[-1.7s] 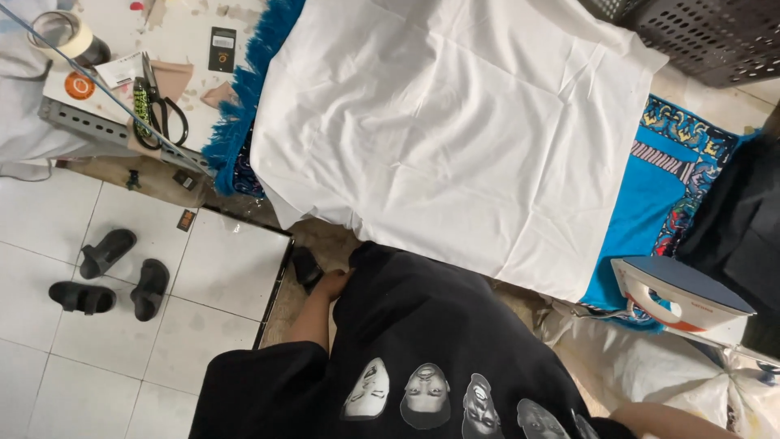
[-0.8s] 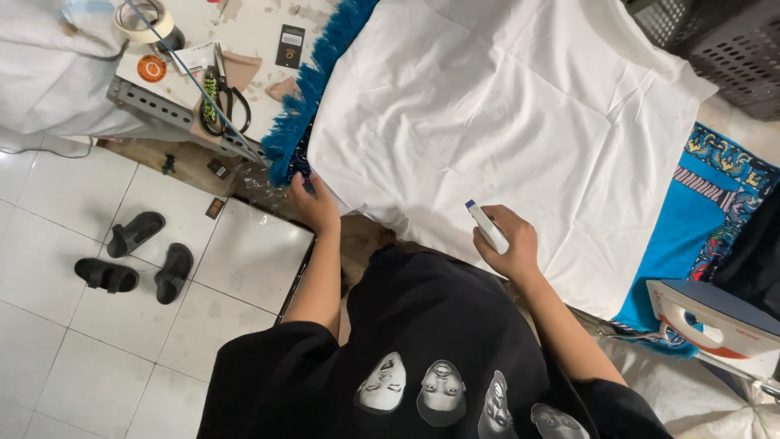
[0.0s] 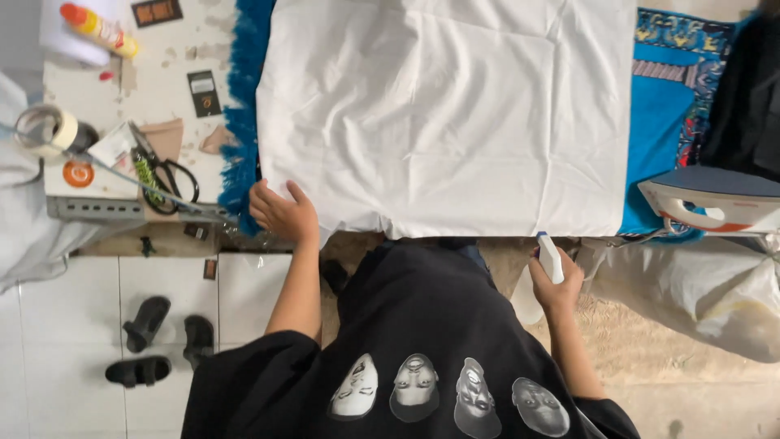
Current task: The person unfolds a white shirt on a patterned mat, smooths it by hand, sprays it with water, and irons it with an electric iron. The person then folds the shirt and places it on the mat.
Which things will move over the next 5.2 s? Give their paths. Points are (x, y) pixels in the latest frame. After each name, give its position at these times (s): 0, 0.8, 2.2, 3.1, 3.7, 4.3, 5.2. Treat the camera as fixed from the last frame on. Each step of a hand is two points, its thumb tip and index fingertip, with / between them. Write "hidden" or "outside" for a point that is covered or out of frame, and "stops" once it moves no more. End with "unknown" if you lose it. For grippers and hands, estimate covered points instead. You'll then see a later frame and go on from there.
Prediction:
white shirt: (445, 110) (460, 109) (485, 96) (488, 103) (491, 78) stops
white spray bottle with blue nozzle: (536, 283) (543, 259) (762, 220) (753, 208) stops
white electric iron with orange handle: (713, 204) (713, 204) (713, 204) (711, 201) (578, 199) (581, 199) (544, 198)
left hand: (293, 185)/(271, 180) (446, 255)/(438, 255) (408, 231)/(411, 234) (384, 231)/(368, 236) (453, 194)/(452, 168) (455, 193)/(439, 163) (439, 174)/(436, 148)
right hand: (534, 261)/(535, 254) (564, 240)/(567, 234) outside (673, 218)/(698, 212) (578, 213)/(589, 217) (577, 210)/(586, 215) (537, 214)/(548, 212)

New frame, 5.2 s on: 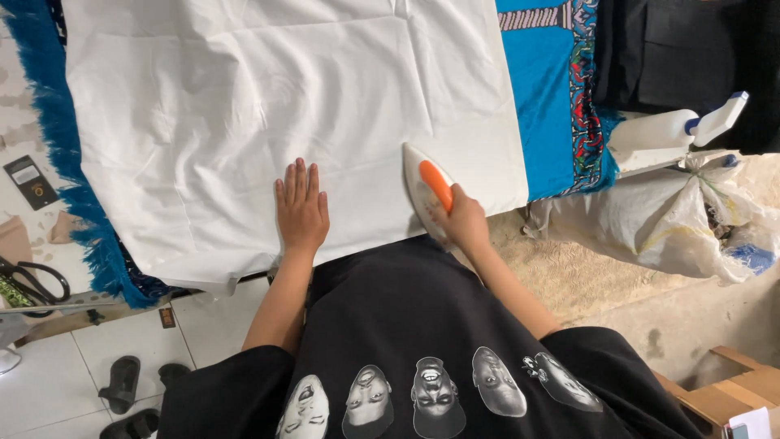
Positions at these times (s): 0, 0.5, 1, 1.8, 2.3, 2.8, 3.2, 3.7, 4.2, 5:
white electric iron with orange handle: (433, 195) (496, 133) (401, 188) (395, 191) (495, 137) (341, 185) (452, 164) (377, 175) (338, 176) (274, 202)
left hand: (324, 194)/(313, 166) (323, 192)/(312, 164) (347, 200)/(339, 170) (346, 202)/(332, 171) (345, 207)/(329, 173) (200, 158)/(158, 142) (114, 154)/(86, 161) (145, 157)/(113, 140) (198, 167)/(178, 141) (227, 200)/(206, 175)
right hand: (435, 209)/(448, 201) (502, 137)/(516, 136) (411, 205)/(423, 195) (402, 211)/(414, 197) (498, 144)/(506, 134) (346, 206)/(360, 192) (448, 175)/(459, 169) (372, 191)/(384, 173) (339, 194)/(354, 178) (270, 222)/(287, 209)

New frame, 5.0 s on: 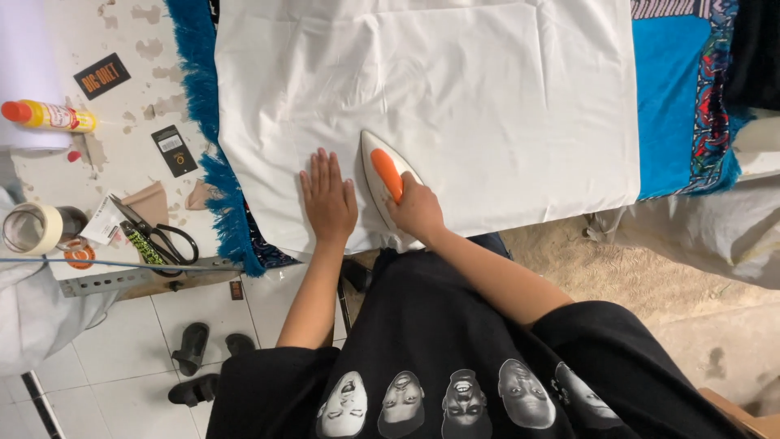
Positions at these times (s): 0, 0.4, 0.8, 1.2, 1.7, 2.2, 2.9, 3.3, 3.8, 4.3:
white electric iron with orange handle: (390, 183) (451, 157) (446, 180) (471, 189) (485, 194) (462, 146) (428, 214) (576, 189) (471, 169) (478, 189)
left hand: (347, 178)/(330, 152) (354, 190)/(331, 163) (352, 185)/(331, 161) (368, 191)/(350, 164) (386, 198)/(378, 167) (366, 150)/(349, 121) (359, 147)/(347, 120) (362, 149)/(350, 121) (410, 181)/(395, 149) (410, 180)/(394, 148)
right hand: (388, 202)/(402, 191) (455, 173)/(463, 165) (450, 200)/(452, 178) (478, 207)/(485, 195) (487, 210)/(495, 191) (469, 159)/(476, 144) (439, 237)/(441, 221) (573, 192)/(579, 193) (474, 186)/(485, 171) (478, 210)/(490, 194)

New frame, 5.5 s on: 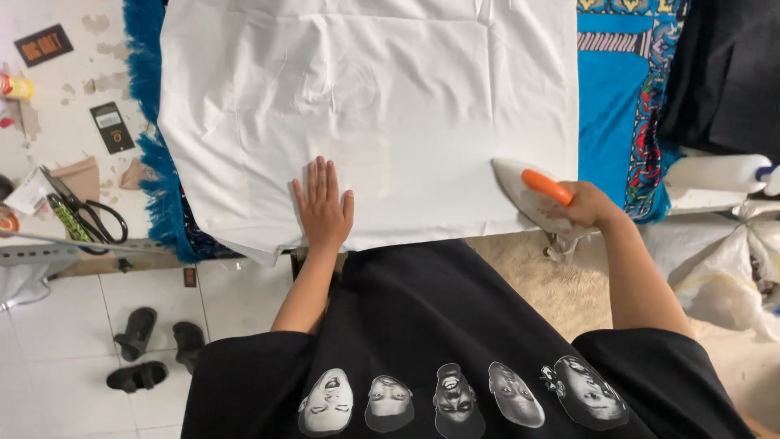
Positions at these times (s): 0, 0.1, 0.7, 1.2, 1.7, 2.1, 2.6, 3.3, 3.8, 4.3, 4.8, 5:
white shirt: (368, 107) (368, 107) (375, 94) (341, 61) (346, 61) (354, 68) (368, 91) stops
white electric iron with orange handle: (539, 194) (519, 203) (372, 207) (274, 158) (248, 183) (345, 210) (306, 197) (480, 190) (341, 130) (323, 122) (247, 154) (238, 156)
left hand: (347, 192)/(326, 165) (331, 213)/(291, 209) (294, 240)/(290, 247) (225, 221)/(216, 228) (224, 222)/(227, 229) (218, 227)/(220, 231) (232, 278)/(198, 282) (353, 240)/(327, 222) (344, 218)/(306, 200) (246, 200)/(203, 193) stops
right hand: (550, 207)/(549, 191) (535, 217)/(526, 199) (398, 218)/(386, 203) (292, 162)/(285, 144) (267, 188)/(257, 172) (358, 223)/(353, 203) (326, 214)/(321, 189) (490, 202)/(488, 183) (352, 147)/(351, 129) (332, 141)/(337, 123) (270, 159)/(264, 148) (265, 161)/(258, 149)

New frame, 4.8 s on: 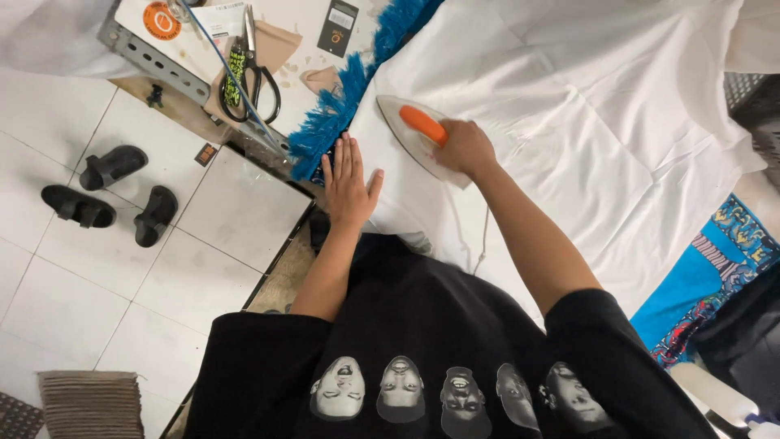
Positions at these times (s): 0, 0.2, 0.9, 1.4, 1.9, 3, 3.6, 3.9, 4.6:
white shirt: (548, 132) (548, 132) (548, 132) (548, 132) (548, 132) (548, 132) (548, 132) (548, 132) (522, 175)
white electric iron with orange handle: (420, 137) (413, 133) (599, 316) (554, 275) (602, 261) (642, 326) (666, 369) (727, 369) (689, 390)
left hand: (381, 170)/(354, 139) (381, 171)/(355, 139) (377, 173)/(358, 140) (446, 186)/(446, 154) (452, 186)/(442, 151) (450, 186)/(440, 150) (452, 192)/(440, 157) (411, 225)/(374, 215) (413, 236)/(417, 243)
right hand: (439, 158)/(436, 141) (432, 155)/(428, 138) (594, 325)/(596, 309) (523, 276)/(529, 259) (580, 255)/(586, 250) (618, 324)/(619, 316) (644, 357)/(648, 358) (691, 367)/(701, 374) (649, 362)/(649, 381)

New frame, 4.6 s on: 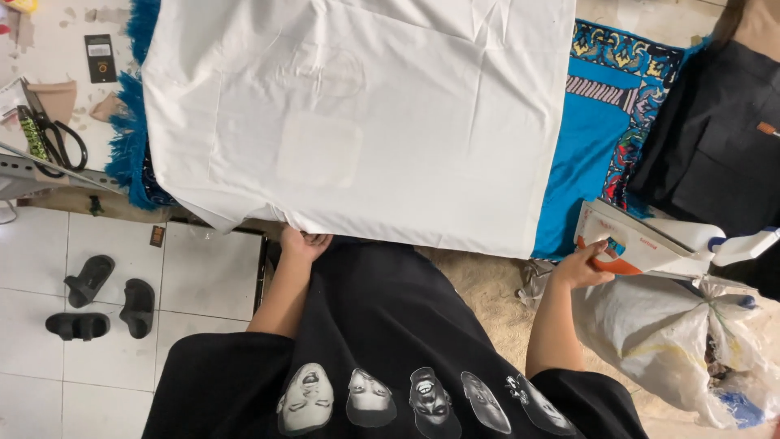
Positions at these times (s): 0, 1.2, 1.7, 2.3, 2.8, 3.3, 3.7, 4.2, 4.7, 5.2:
white shirt: (360, 110) (359, 108) (362, 106) (361, 80) (364, 70) (372, 63) (372, 52) (380, 62) (384, 54) (385, 68)
left hand: (288, 214)/(308, 221) (206, 260)/(218, 237) (151, 222)/(154, 201) (140, 136)/(148, 134) (209, 63)/(186, 46) outside outside/(239, 7) (204, 134)/(152, 115) (158, 21)/(145, 24) (163, 106)/(149, 97)
right hand: (604, 239)/(621, 260) (522, 245)/(526, 252) (527, 250)/(533, 248) (539, 218)/(547, 208) (548, 148)/(552, 150) (551, 137)/(558, 139) (545, 123)/(571, 95) (476, 190)/(496, 161) (480, 190)/(497, 159) (518, 170)/(546, 162)

